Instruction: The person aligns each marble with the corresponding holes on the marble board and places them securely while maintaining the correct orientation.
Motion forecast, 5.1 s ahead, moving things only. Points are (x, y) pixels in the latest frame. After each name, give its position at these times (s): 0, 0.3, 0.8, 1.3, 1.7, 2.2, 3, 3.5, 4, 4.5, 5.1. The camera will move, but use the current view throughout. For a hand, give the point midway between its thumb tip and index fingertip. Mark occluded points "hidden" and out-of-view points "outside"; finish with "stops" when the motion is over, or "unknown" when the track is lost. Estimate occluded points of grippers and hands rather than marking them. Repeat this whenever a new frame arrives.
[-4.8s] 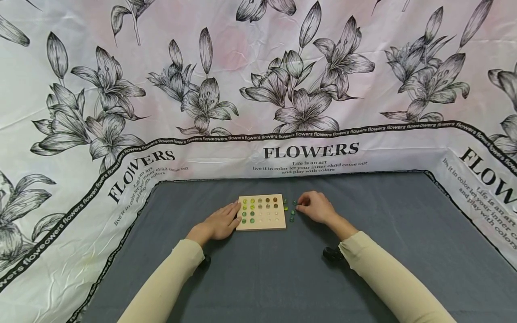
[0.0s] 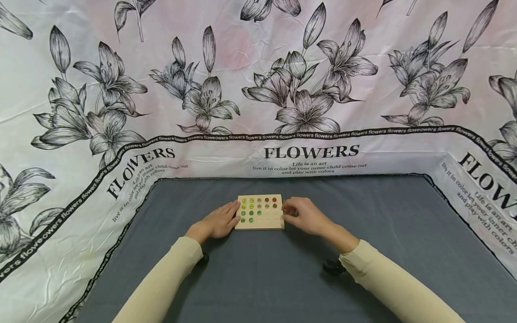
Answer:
green glass marble: (292, 213) (292, 213) (292, 213) (292, 213) (292, 213) (292, 213) (293, 213) (283, 215) (271, 218) (261, 220) (259, 219)
right hand: (285, 213) (294, 213) (299, 214) (297, 213) (295, 212) (295, 211) (294, 211) (285, 215) (274, 219) (264, 219) (262, 218)

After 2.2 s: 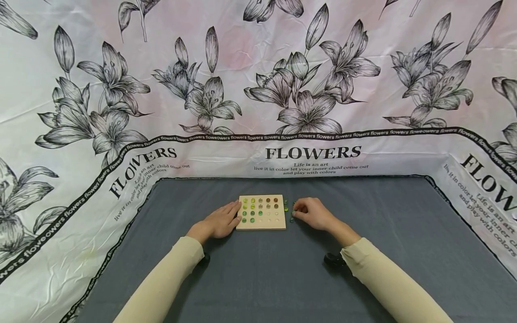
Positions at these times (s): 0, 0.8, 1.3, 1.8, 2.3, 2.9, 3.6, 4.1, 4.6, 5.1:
green glass marble: (293, 214) (294, 213) (284, 215) (273, 219) (263, 220) stops
right hand: (296, 212) (296, 212) (287, 215) (275, 219) (266, 219) (263, 218) (271, 220) (285, 218) (296, 218) (298, 220)

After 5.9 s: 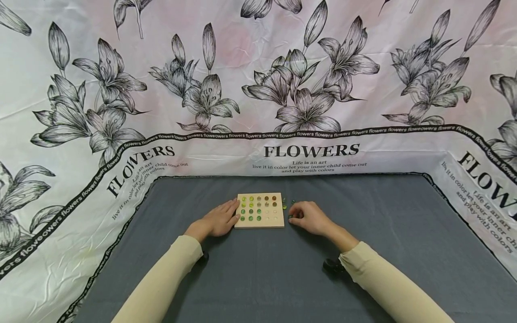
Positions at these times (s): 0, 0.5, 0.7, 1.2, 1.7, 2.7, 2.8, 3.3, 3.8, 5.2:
dark green glass marble: (290, 218) (291, 218) (292, 218) (291, 217) (282, 218) (269, 215) stops
right hand: (292, 218) (294, 218) (294, 218) (293, 217) (284, 219) (271, 217) (270, 216) (269, 213) (274, 213) (299, 209)

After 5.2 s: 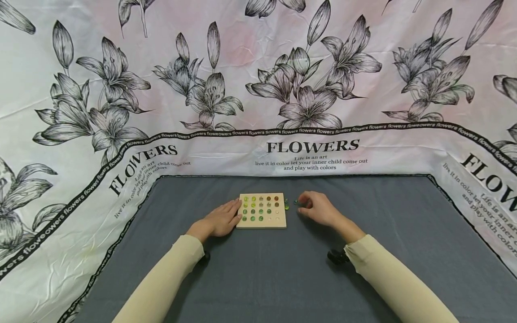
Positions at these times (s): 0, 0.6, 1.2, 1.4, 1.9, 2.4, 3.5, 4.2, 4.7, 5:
green glass marble: (296, 202) (296, 202) (295, 202) (295, 202) (295, 207) (287, 213) (271, 216) stops
right hand: (301, 205) (300, 201) (299, 201) (299, 202) (298, 207) (289, 214) (274, 216) (273, 216) (283, 215) (292, 214)

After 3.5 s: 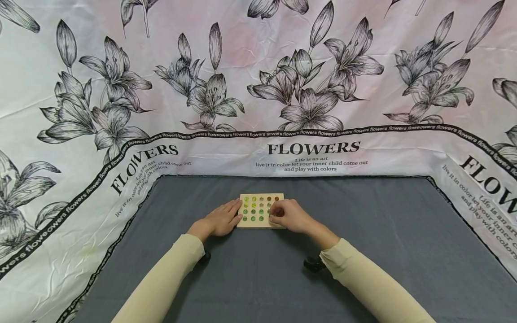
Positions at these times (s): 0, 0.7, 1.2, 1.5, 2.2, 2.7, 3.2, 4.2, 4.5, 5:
right hand: (274, 217) (273, 217) (283, 216) (292, 215) (298, 208) (292, 199) (290, 196) (294, 201) (294, 204) (289, 209)

